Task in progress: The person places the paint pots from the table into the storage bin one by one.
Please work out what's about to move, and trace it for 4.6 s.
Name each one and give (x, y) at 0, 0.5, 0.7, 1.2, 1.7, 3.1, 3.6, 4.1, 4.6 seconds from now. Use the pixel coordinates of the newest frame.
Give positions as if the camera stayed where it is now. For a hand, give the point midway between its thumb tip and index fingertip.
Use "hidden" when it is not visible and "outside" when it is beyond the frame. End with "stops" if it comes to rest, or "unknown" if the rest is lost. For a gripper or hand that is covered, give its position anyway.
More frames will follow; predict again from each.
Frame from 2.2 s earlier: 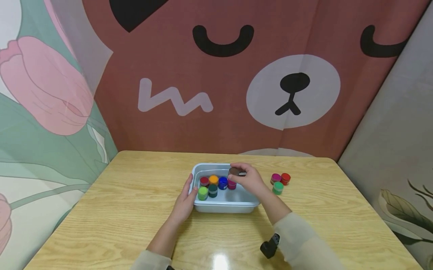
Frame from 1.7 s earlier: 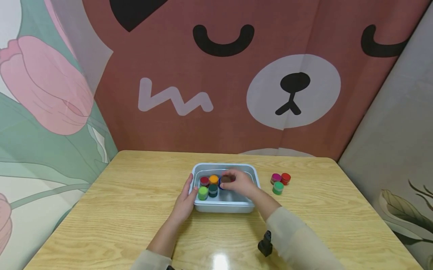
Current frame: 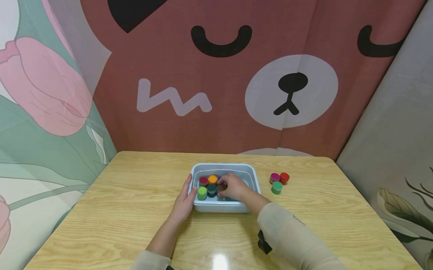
right hand: (219, 192) (220, 191) (220, 189) (224, 181) (238, 171) (278, 177) (278, 182) stops

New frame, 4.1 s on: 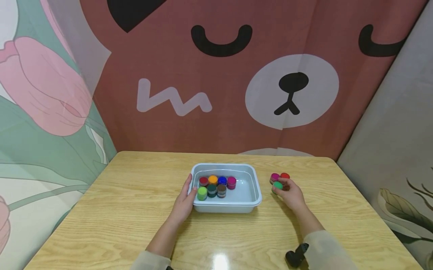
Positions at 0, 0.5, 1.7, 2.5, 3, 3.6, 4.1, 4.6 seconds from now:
emerald green-lidded paint pot: (277, 187) (279, 186) (263, 170) (241, 173) (235, 177) (232, 182) (231, 186) (231, 188)
right hand: (277, 184) (278, 182) (261, 167) (239, 170) (233, 175) (229, 181) (228, 186) (228, 188)

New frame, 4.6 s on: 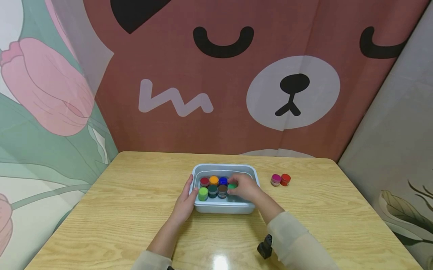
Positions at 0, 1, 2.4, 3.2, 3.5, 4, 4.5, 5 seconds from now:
right hand: (229, 188) (232, 178) (278, 167) (288, 173) stops

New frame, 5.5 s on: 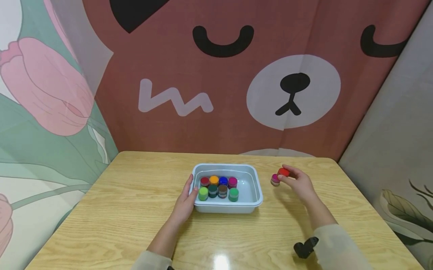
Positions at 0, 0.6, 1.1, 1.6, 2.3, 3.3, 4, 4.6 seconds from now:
bright red-lidded paint pot: (283, 174) (269, 171) (253, 173) (235, 177) (221, 186) (216, 193) (217, 195) (216, 198)
right hand: (283, 170) (267, 168) (252, 170) (233, 176) (217, 184) (213, 194) stops

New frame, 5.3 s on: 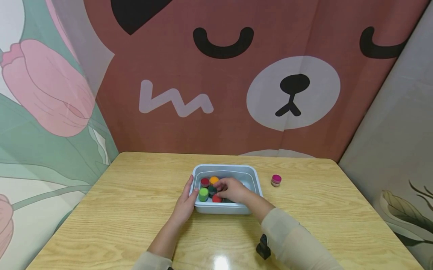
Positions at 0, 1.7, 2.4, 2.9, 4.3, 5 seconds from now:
magenta-lidded paint pot: (276, 180) (276, 180) (276, 180) (276, 180) (276, 178) (270, 167)
right hand: (216, 192) (245, 169) (270, 165) (276, 170) (276, 175) (268, 163)

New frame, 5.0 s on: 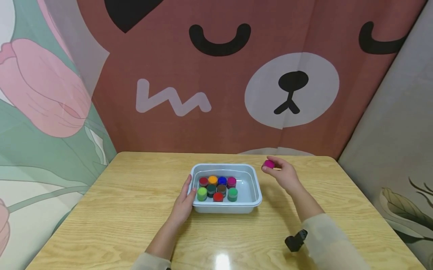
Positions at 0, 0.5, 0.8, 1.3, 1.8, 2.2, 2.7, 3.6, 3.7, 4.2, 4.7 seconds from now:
magenta-lidded paint pot: (269, 166) (252, 168) (244, 171) (234, 182) (229, 190) (229, 191) (228, 193) (229, 192) (228, 192) (228, 194) (227, 196)
right hand: (267, 162) (249, 165) (241, 169) (231, 181) (226, 191) (225, 193) stops

